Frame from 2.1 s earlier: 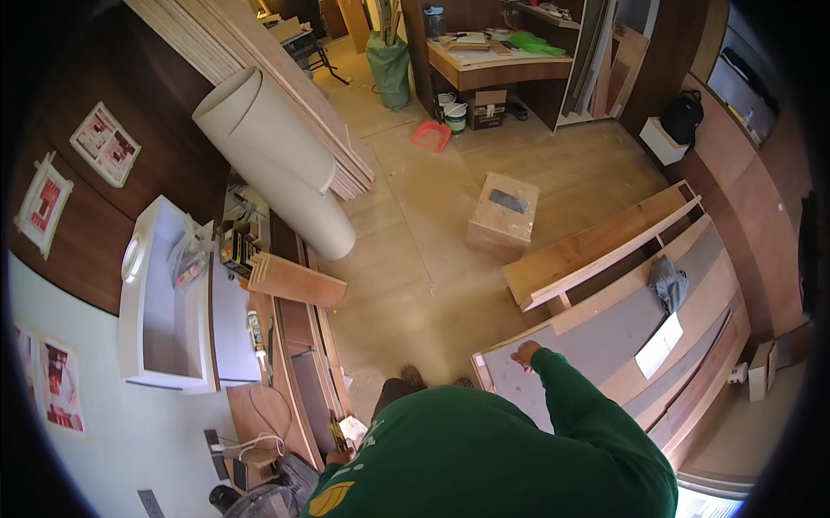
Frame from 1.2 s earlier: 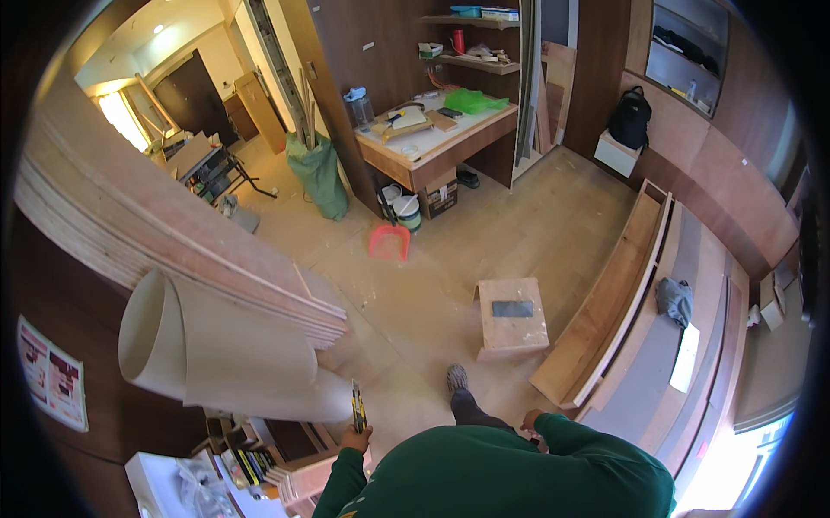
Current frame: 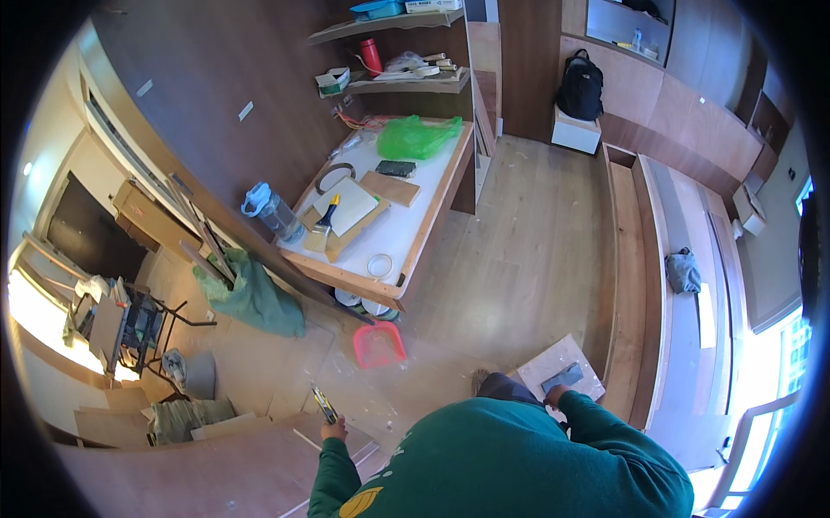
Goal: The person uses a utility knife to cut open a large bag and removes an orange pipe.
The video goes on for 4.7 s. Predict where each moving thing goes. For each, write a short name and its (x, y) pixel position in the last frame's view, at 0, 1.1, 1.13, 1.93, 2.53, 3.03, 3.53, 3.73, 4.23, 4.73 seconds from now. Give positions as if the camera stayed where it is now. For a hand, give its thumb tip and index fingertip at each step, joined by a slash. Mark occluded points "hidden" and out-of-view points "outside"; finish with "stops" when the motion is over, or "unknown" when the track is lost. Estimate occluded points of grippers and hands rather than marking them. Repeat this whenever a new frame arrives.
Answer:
left hand: (342, 416)/(339, 421) (382, 350)/(378, 357) (382, 346)/(377, 353) (412, 308)/(408, 317) (424, 313)/(421, 323) (440, 318)/(439, 329) (441, 314)/(440, 325) (439, 311)/(437, 323) stops
right hand: (544, 404)/(550, 406) (496, 216)/(501, 220) (496, 209)/(501, 213) (447, 65)/(446, 56) (458, 66)/(464, 66) (451, 68)/(452, 64) (457, 68)/(460, 65) (472, 68)/(475, 70) (487, 162)/(490, 163) (525, 219)/(528, 222)

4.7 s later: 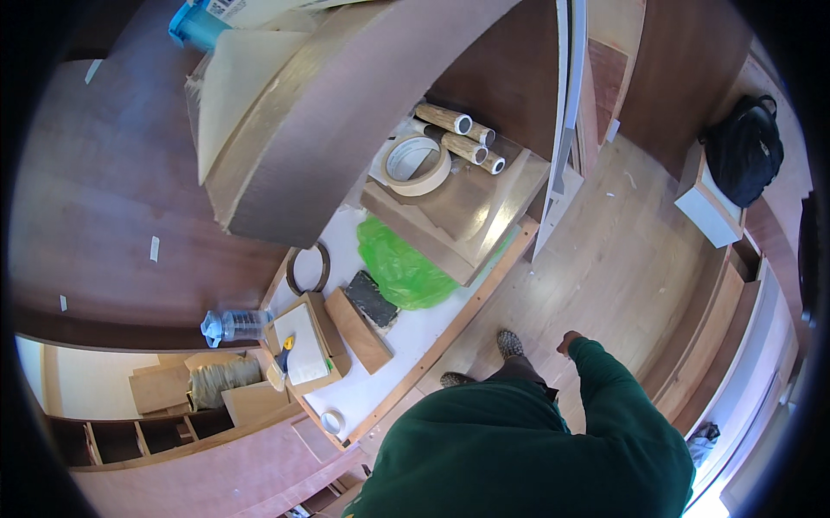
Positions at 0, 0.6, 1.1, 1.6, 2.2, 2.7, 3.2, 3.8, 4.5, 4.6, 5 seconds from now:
yellow and black utility knife: hidden hidden (387, 476) (415, 488) (448, 490) (443, 507) (426, 515) (360, 514) (247, 444) (241, 433) (238, 387)
left hand: (392, 440)/(389, 448) (395, 443)/(393, 450) (406, 473)/(404, 481) (434, 492)/(435, 501) (465, 492)/(468, 500) (454, 504)/(459, 508) (435, 511)/(442, 514) (369, 514)/(378, 517) (262, 465)/(264, 459) (259, 460)/(262, 455) (241, 438)/(246, 438)
right hand: (561, 352)/(565, 351) (550, 332)/(557, 338) (562, 338)/(570, 343) (558, 327)/(564, 330) (535, 344)/(544, 339) (451, 412)/(472, 402) (383, 468)/(381, 464) (301, 468)/(307, 463) (244, 447)/(248, 447) (237, 432)/(241, 433) (232, 384)/(238, 387)

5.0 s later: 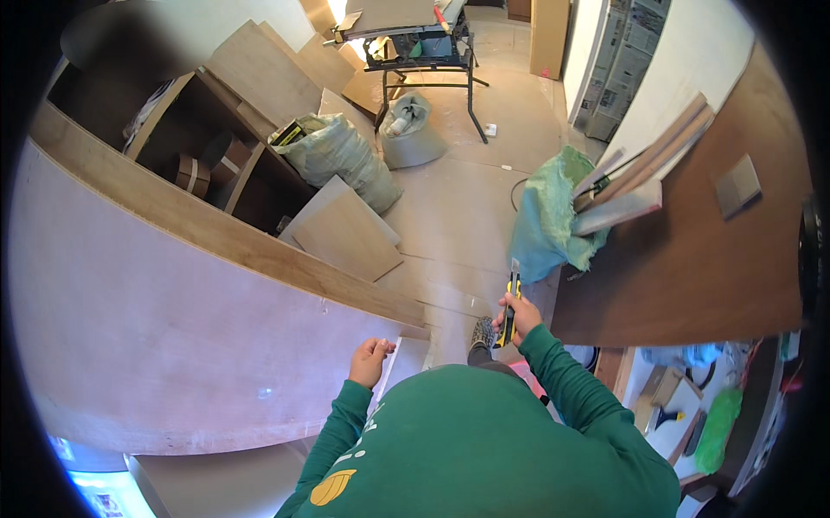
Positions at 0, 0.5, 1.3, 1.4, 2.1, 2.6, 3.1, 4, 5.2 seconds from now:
yellow and black utility knife: (510, 307) (538, 249) (500, 154) (497, 147) (484, 129) (468, 140) (459, 140) (448, 137) (435, 117)
left hand: (386, 342)/(392, 348) (405, 270)/(403, 279) (372, 190)/(371, 198) (371, 205)/(368, 213) (393, 162)/(389, 168) (391, 147)/(388, 153) (399, 140)/(389, 141) (414, 113)/(396, 105) (382, 101)/(392, 107)
right hand: (509, 293)/(503, 300) (538, 238)/(528, 246) (497, 147)/(495, 154) (493, 141)/(490, 149) (478, 126)/(480, 132) (464, 140)/(466, 145) (455, 140)/(456, 144) (444, 137)/(445, 142) (432, 116)/(434, 122)

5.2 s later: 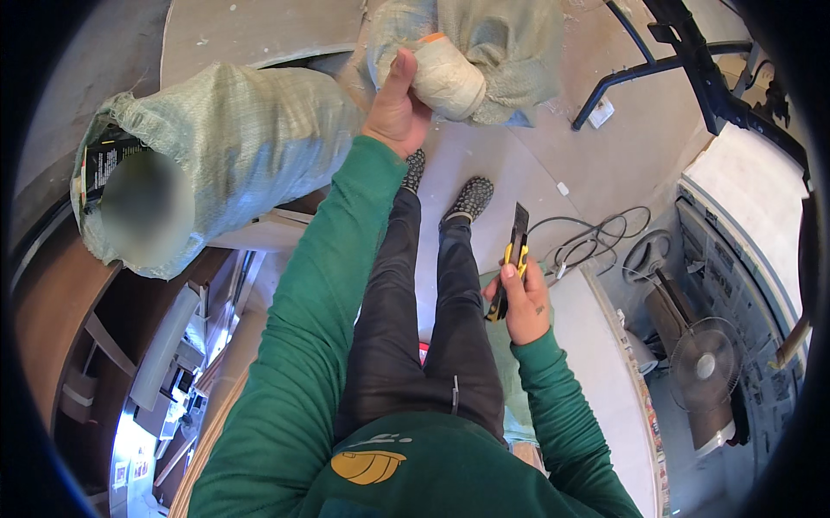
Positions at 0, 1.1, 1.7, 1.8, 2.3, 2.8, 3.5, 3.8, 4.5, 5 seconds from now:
yellow and black utility knife: (511, 265) (495, 111) (503, 118) (501, 117) (497, 108) (507, 156) (531, 156) (498, 128) (511, 192) (483, 133)
left hand: (393, 52)/(433, 40) (424, 47)/(470, 59) (441, 45)/(469, 53) (441, 44)/(466, 53) (444, 46)/(473, 55) (448, 41)/(483, 53) (419, 23)/(463, 32) (429, 26)/(470, 36) (411, 22)/(459, 33) (417, 32)/(463, 43)
right hand: (508, 263)/(500, 262) (493, 143)/(509, 129) (499, 146)/(513, 131) (498, 147)/(511, 133) (493, 141)/(512, 138) (502, 183)/(519, 180) (523, 186)/(533, 169) (497, 157)/(510, 148) (505, 213)/(514, 196) (480, 164)/(495, 159)

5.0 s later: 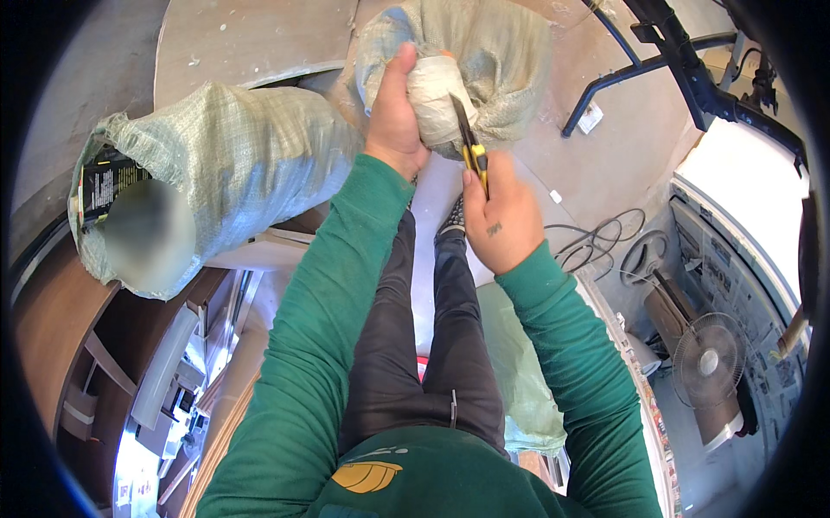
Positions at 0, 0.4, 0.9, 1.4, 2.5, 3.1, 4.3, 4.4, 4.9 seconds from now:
yellow and black utility knife: (472, 148) (508, 227) (483, 142) (512, 183) (489, 188) (507, 119) (495, 119) (479, 124) (488, 119)
left hand: (403, 49)/(449, 58) (394, 40)/(443, 49) (412, 51)/(457, 65) (423, 55)/(460, 68) (396, 51)/(447, 60) (400, 53)/(450, 66) (415, 70)/(452, 81) (417, 74)/(450, 82) (411, 74)/(446, 80)
right hand: (470, 178)/(485, 173) (501, 244)/(511, 231) (475, 175)/(493, 171) (501, 212)/(510, 200) (487, 217)/(499, 211) (472, 136)/(483, 131) (475, 129)/(480, 131) (474, 136)/(480, 133) (477, 132)/(489, 125)

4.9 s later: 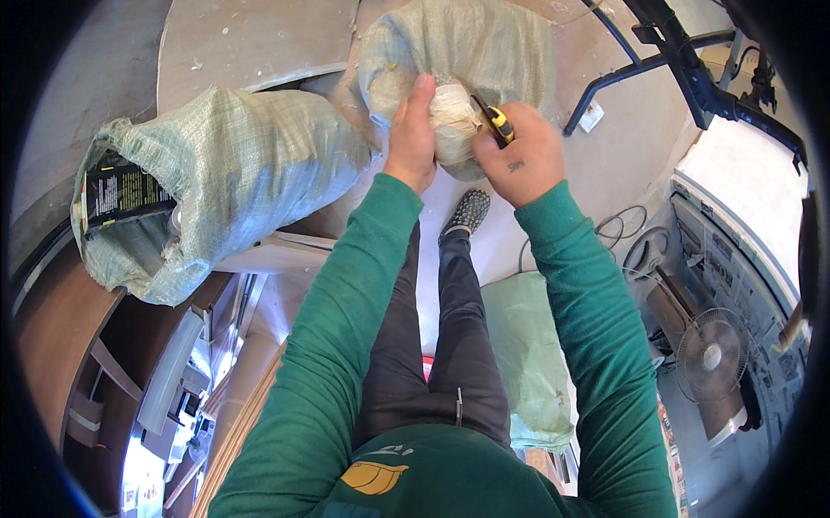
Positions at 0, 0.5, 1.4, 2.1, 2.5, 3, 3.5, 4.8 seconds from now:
yellow and black utility knife: (495, 122) (548, 133) (477, 143) (482, 173) (496, 175) (476, 143) (476, 145) (491, 126)
left hand: (418, 77)/(452, 82) (394, 86)/(431, 88) (421, 94)/(440, 98) (438, 93)/(443, 98) (429, 96)/(439, 101) (431, 99)/(437, 101) (429, 95)/(437, 96) (431, 82)/(447, 88)
right hand: (485, 134)/(496, 127) (526, 129)/(528, 137) (477, 163)/(493, 162) (481, 196)/(494, 192) (495, 196)/(506, 194) (475, 164)/(487, 166) (473, 165)/(486, 166) (481, 150)/(490, 140)

